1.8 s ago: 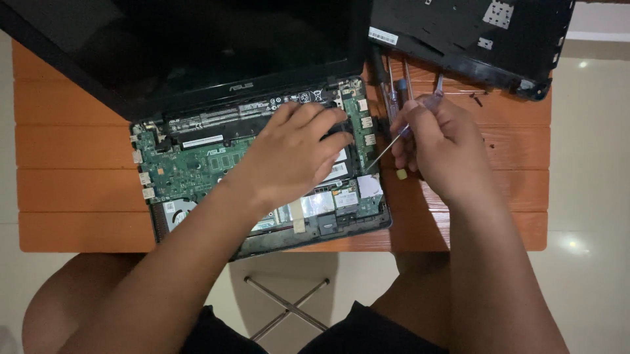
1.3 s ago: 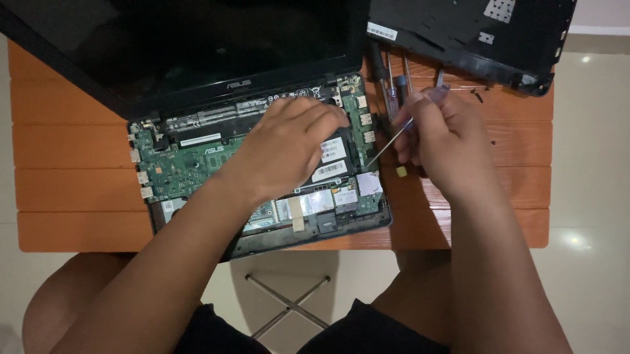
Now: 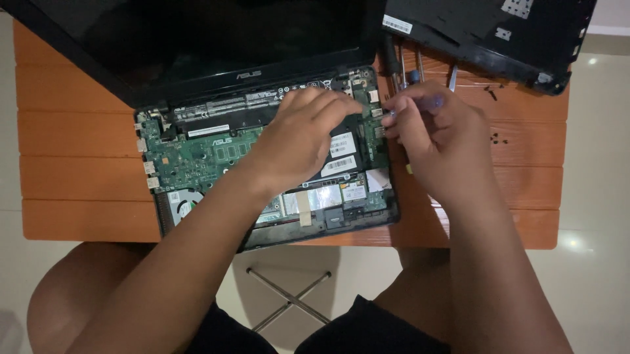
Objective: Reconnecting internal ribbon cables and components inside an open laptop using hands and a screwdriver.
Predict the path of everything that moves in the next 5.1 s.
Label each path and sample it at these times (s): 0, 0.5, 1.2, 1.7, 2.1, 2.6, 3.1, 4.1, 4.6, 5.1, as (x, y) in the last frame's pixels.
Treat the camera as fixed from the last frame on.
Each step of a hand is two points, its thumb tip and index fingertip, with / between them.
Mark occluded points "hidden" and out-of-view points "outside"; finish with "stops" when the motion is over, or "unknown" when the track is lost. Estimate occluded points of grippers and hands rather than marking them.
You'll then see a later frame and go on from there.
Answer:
screwdriver with clear purple handle: (406, 109) (423, 109) (438, 106) (442, 106) (441, 102) (429, 102) (455, 101) (461, 98) (486, 95) (483, 95)
left hand: (322, 134)/(361, 109) (327, 132)/(355, 127) (314, 141)/(356, 131) (312, 145)/(357, 132) (311, 153)/(358, 132) (312, 200)/(333, 165) (332, 213)/(337, 164) (338, 201)/(349, 162) (359, 186)/(375, 146) (365, 188)/(375, 151)
right hand: (404, 102)/(391, 107) (435, 92)/(413, 109) (454, 83)/(428, 102) (459, 83)/(431, 102) (458, 88)/(432, 101) (444, 82)/(427, 95) (481, 66)/(452, 99) (488, 66)/(460, 93) (519, 64)/(485, 93) (514, 64)/(477, 93)

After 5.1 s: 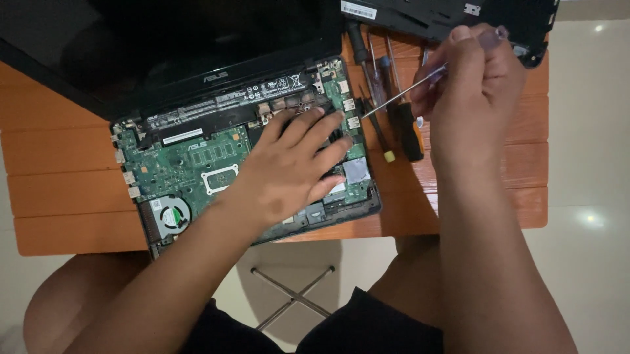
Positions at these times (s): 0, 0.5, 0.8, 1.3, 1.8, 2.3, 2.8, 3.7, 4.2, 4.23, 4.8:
screwdriver with clear purple handle: (437, 73) (438, 74) (443, 74) (440, 76) (439, 76) (435, 77) (435, 77) (382, 96) (371, 98) stops
left hand: (340, 179)/(346, 141) (319, 141)/(344, 132) (316, 143)/(333, 140) (328, 160)/(337, 148) (324, 163)/(342, 144) (327, 161)/(344, 145) (327, 158)/(340, 139) (329, 156)/(334, 127) (324, 156)/(340, 146) (326, 158)/(341, 148) (329, 164)/(341, 150)
right hand: (463, 37)/(431, 71) (463, 39)/(433, 73) (469, 40)/(438, 75) (464, 41)/(436, 74) (465, 40)/(434, 73) (459, 40)/(431, 74) (458, 41)/(430, 74) (377, 74)/(371, 104) (363, 82)/(359, 107) (362, 81)/(360, 108) (368, 78)/(366, 107)

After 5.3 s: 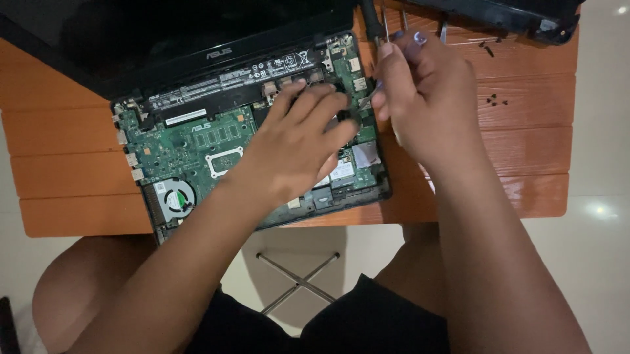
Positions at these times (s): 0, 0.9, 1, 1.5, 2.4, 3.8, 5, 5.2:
screwdriver with clear purple handle: (392, 72) (403, 68) (402, 68) (404, 66) (390, 74) (392, 81) (387, 84) (385, 83)
left hand: (328, 153)/(342, 132) (343, 151)/(348, 134) (345, 152)/(348, 135) (338, 147)/(350, 131) (343, 175)/(347, 140) stops
right hand: (388, 47)/(381, 77) (409, 35)/(398, 74) (408, 36)/(399, 71) (411, 34)/(398, 71) (391, 47)/(379, 74) (377, 62)/(383, 88) (373, 65)/(380, 87) (370, 64)/(381, 92)

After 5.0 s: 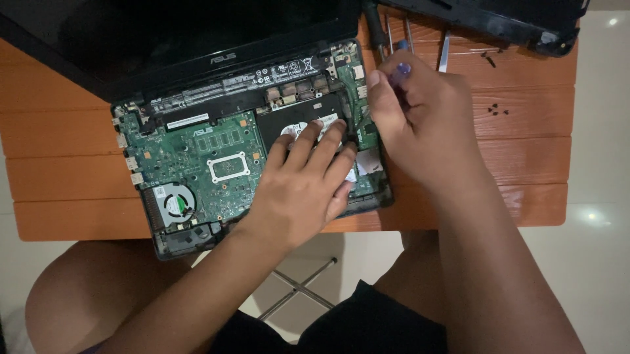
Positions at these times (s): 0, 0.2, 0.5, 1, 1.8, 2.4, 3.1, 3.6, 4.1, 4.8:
screwdriver with clear purple handle: (390, 94) (388, 94) (393, 88) (411, 78) (420, 69) (416, 70) (420, 69) (430, 73) (388, 85) (386, 88)
left hand: (346, 182)/(349, 148) (348, 181)/(349, 148) (339, 174)/(342, 148) (335, 145)/(337, 131) (333, 138)/(342, 120) (323, 118)/(349, 88) (321, 122)/(342, 97) (230, 168)/(214, 110) (22, 56)/outside (95, 70)/(30, 33)
right hand: (376, 75)/(383, 97) (374, 75)/(383, 102) (382, 70)/(383, 94) (419, 46)/(406, 74) (442, 31)/(419, 62) (435, 33)/(414, 65) (439, 34)/(418, 66) (464, 26)/(417, 78) (367, 91)/(365, 81) (363, 92)/(365, 92)

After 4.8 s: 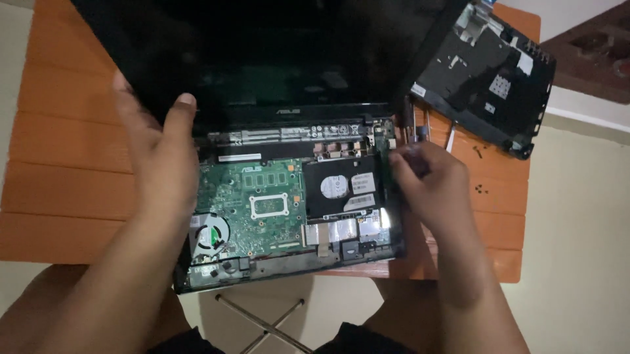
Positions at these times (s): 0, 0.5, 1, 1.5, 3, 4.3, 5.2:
screwdriver with clear purple handle: (413, 160) (405, 165) (398, 169) (393, 172) (398, 229) (391, 240) (443, 192)
left hand: (184, 102)/(137, 59) (186, 103)/(132, 61) (186, 103)/(124, 63) (190, 100)/(122, 63) (350, 244)/(363, 197) (349, 244)/(360, 198) (366, 243)/(372, 221)
right hand: (395, 160)/(394, 159) (384, 166)/(388, 167) (384, 168)/(387, 165) (384, 164)/(383, 168) (386, 227)/(379, 190) (374, 239)/(377, 198) (439, 180)/(434, 177)

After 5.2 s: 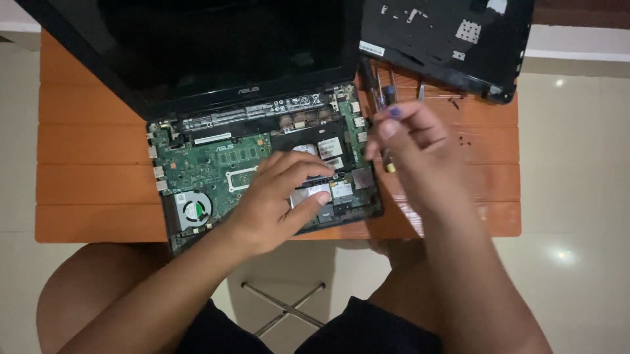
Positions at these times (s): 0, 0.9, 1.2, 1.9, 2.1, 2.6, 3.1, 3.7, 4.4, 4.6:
screwdriver with clear purple handle: (388, 135) (397, 102) (462, 58) (374, 111) (368, 116) (361, 118) (364, 119) (377, 106) (446, 86) (445, 85)
left hand: (324, 195)/(331, 175) (318, 210)/(319, 163) (307, 189)/(304, 149) (307, 197)/(309, 156) (308, 195)/(308, 157) (310, 196)/(308, 154) (310, 194)/(307, 153) (311, 195)/(307, 153) (346, 163)/(343, 116) (340, 153)/(340, 116)
right hand: (380, 123)/(379, 123) (413, 82)/(408, 95) (452, 76)/(468, 84) (371, 101)/(375, 110) (355, 112)/(362, 115) (350, 117)/(357, 122) (352, 117)/(361, 121) (381, 91)/(384, 98) (472, 67)/(460, 78) (468, 65)/(457, 77)

